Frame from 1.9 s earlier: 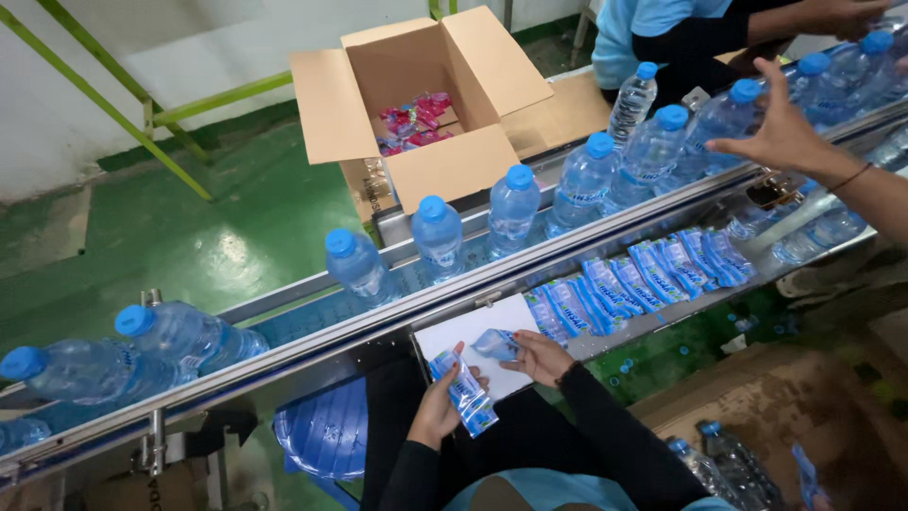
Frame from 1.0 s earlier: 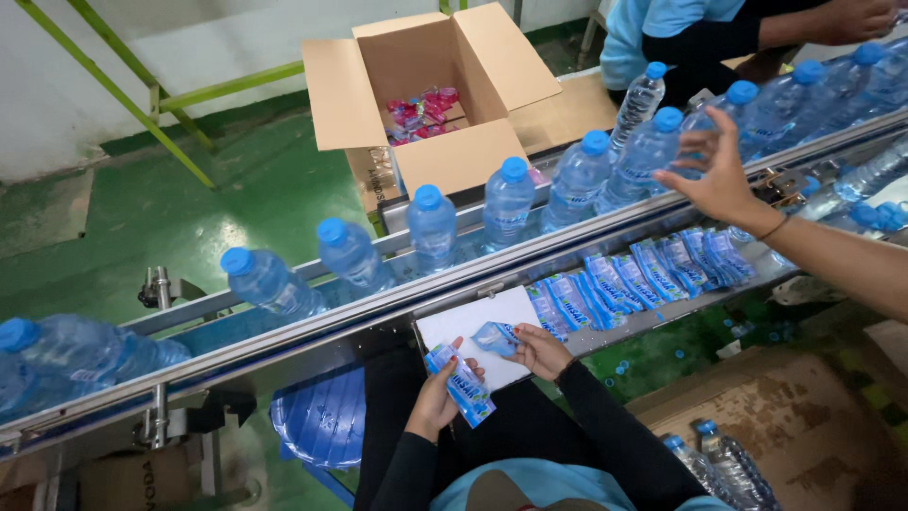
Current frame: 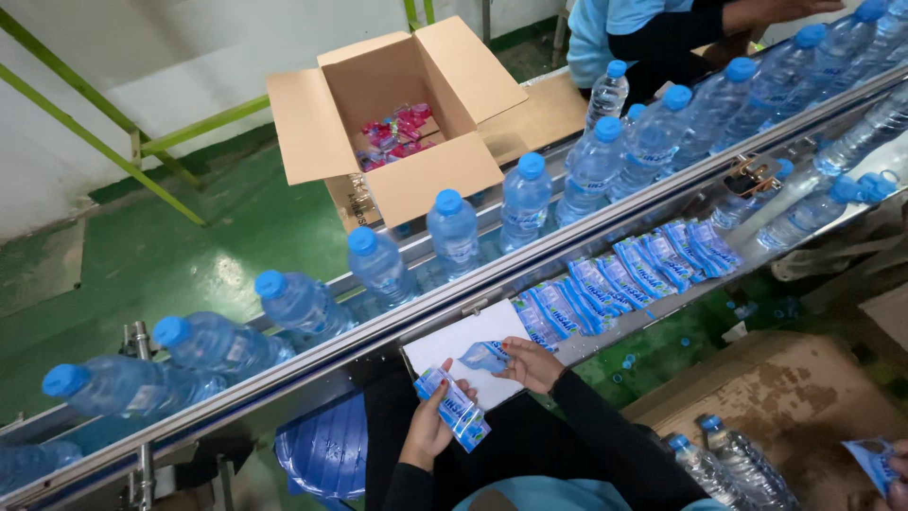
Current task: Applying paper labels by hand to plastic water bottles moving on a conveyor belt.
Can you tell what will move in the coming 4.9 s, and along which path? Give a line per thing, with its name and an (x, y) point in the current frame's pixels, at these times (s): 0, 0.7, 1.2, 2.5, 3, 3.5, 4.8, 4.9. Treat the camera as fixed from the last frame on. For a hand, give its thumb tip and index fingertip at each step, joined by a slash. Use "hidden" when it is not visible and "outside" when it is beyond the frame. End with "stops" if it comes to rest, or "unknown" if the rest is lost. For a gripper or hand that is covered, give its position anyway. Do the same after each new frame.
single blue label: (484, 356) (490, 333) (587, 114) (460, 230) stops
single blue label: hidden hidden hidden hidden hidden hidden (557, 227) (584, 189)
left hand: (448, 384)/(454, 363) (447, 386)/(452, 362) (447, 387)/(452, 365) (457, 387)/(459, 375) (454, 387)/(455, 378) (453, 387)/(458, 378) (455, 389)/(452, 388) (456, 389)/(452, 384)
right hand: (499, 348)/(497, 353) (510, 336)/(502, 338) (630, 123)/(641, 134) (458, 412)/(469, 399) (463, 407)/(465, 390) (464, 396)/(470, 392) (617, 235)/(615, 245) (643, 193)/(644, 212)

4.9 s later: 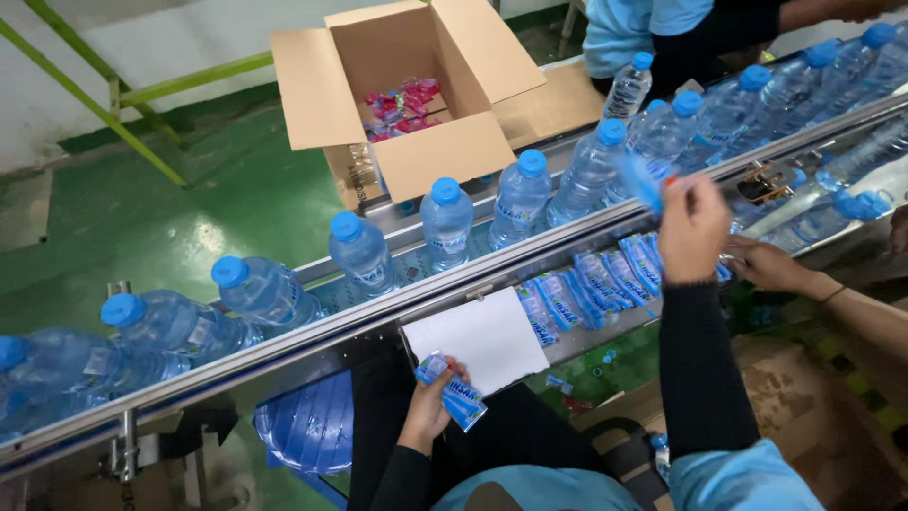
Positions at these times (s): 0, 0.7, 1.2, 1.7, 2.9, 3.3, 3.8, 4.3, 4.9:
single blue label: (641, 180) (503, 177) (511, 163) (363, 244) (254, 323) stops
single blue label: hidden hidden hidden hidden (476, 344) (510, 152) (457, 197) (409, 247) (352, 269)
large water bottle with blue cap: hidden hidden hidden hidden (490, 219) (490, 219) (410, 248) (358, 263) (304, 278)
left hand: (456, 375)/(453, 370) (465, 371)/(466, 363) (460, 372)/(458, 368) (470, 371)/(470, 363) (457, 365)/(457, 359) (460, 382)/(461, 354) (461, 382)/(463, 353) stops
right hand: (671, 192)/(670, 211) (544, 188)/(567, 157) (497, 159)/(480, 147) (412, 224)/(411, 162) (498, 343)/(496, 350) (525, 176)/(538, 179) (466, 227)/(469, 172) (391, 264)/(430, 196) (327, 291)/(346, 220)

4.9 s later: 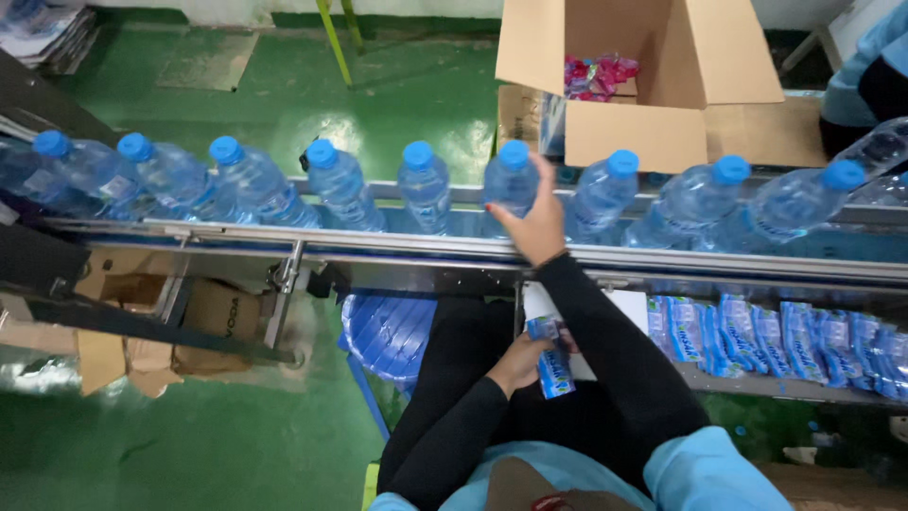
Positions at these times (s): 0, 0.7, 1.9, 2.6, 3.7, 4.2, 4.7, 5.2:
stack of blue labels: (550, 356) (542, 357) (542, 357) (545, 358) (541, 356) (584, 362) (679, 317) (686, 328)
single blue label: (509, 207) (779, 399) (873, 443) (767, 429) (707, 223) stops
large water bottle with blue cap: (511, 189) (768, 392) (876, 435) (774, 420) (731, 206) stops
left hand: (565, 351)/(571, 328) (550, 358)/(558, 332) (546, 360)/(555, 331) (550, 360)/(560, 331) (546, 348)/(555, 337) (577, 345)/(588, 333) (591, 373)/(586, 335) (491, 381)/(482, 351)
right hand: (488, 216)/(537, 158) (670, 401)/(735, 344) (769, 466)/(731, 383) (694, 433)/(701, 371) (591, 319)/(624, 298) (604, 375)/(610, 352) (687, 336)/(698, 325) (689, 397)/(709, 387)

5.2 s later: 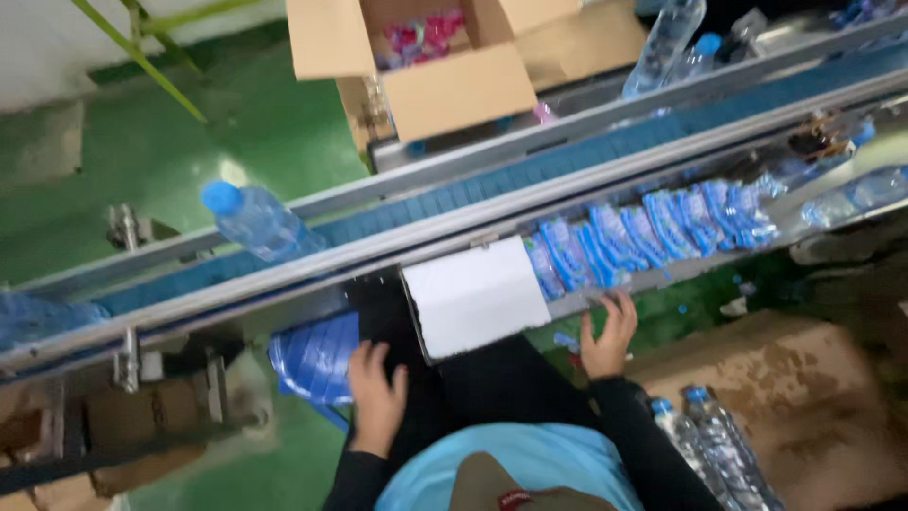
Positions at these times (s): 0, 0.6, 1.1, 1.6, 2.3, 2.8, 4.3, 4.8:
left hand: (407, 377)/(388, 352) (371, 411)/(357, 409) (367, 424)/(348, 418) (374, 379)/(334, 357) (373, 331)/(348, 322) (330, 390)/(342, 392) (388, 377)/(357, 356) (384, 380)/(352, 358)
right hand: (588, 319)/(602, 303) (598, 288)/(599, 288) (584, 270)/(589, 256) outside (622, 291)/(685, 296) (629, 300)/(681, 302) (705, 197)/(724, 202) (658, 278)/(668, 240)

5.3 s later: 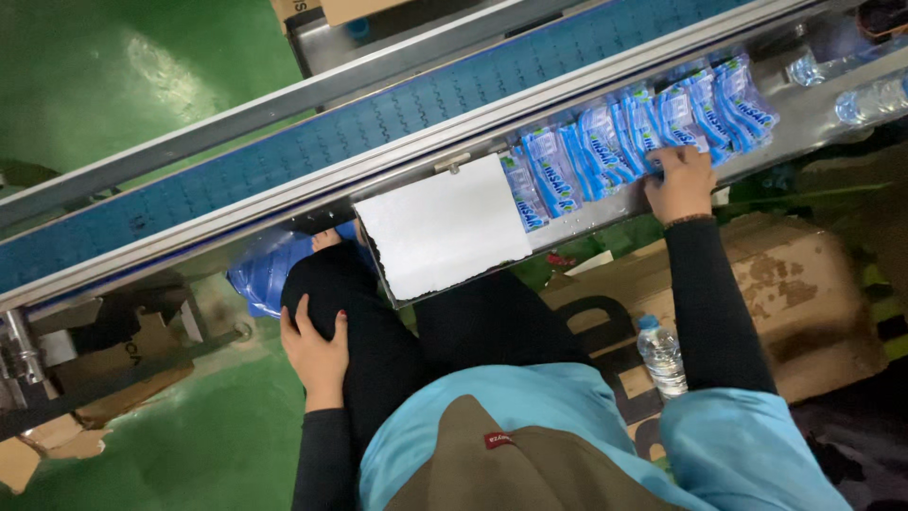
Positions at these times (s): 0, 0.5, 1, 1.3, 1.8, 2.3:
clear ribbed water bottle with blue cap: (664, 361) (664, 361) (664, 361) (672, 364) (748, 337) outside
right hand: (651, 184)/(650, 161) (652, 165)/(651, 163) (676, 207)/(696, 187) (654, 357)/(680, 328) (769, 315)/(807, 302) outside

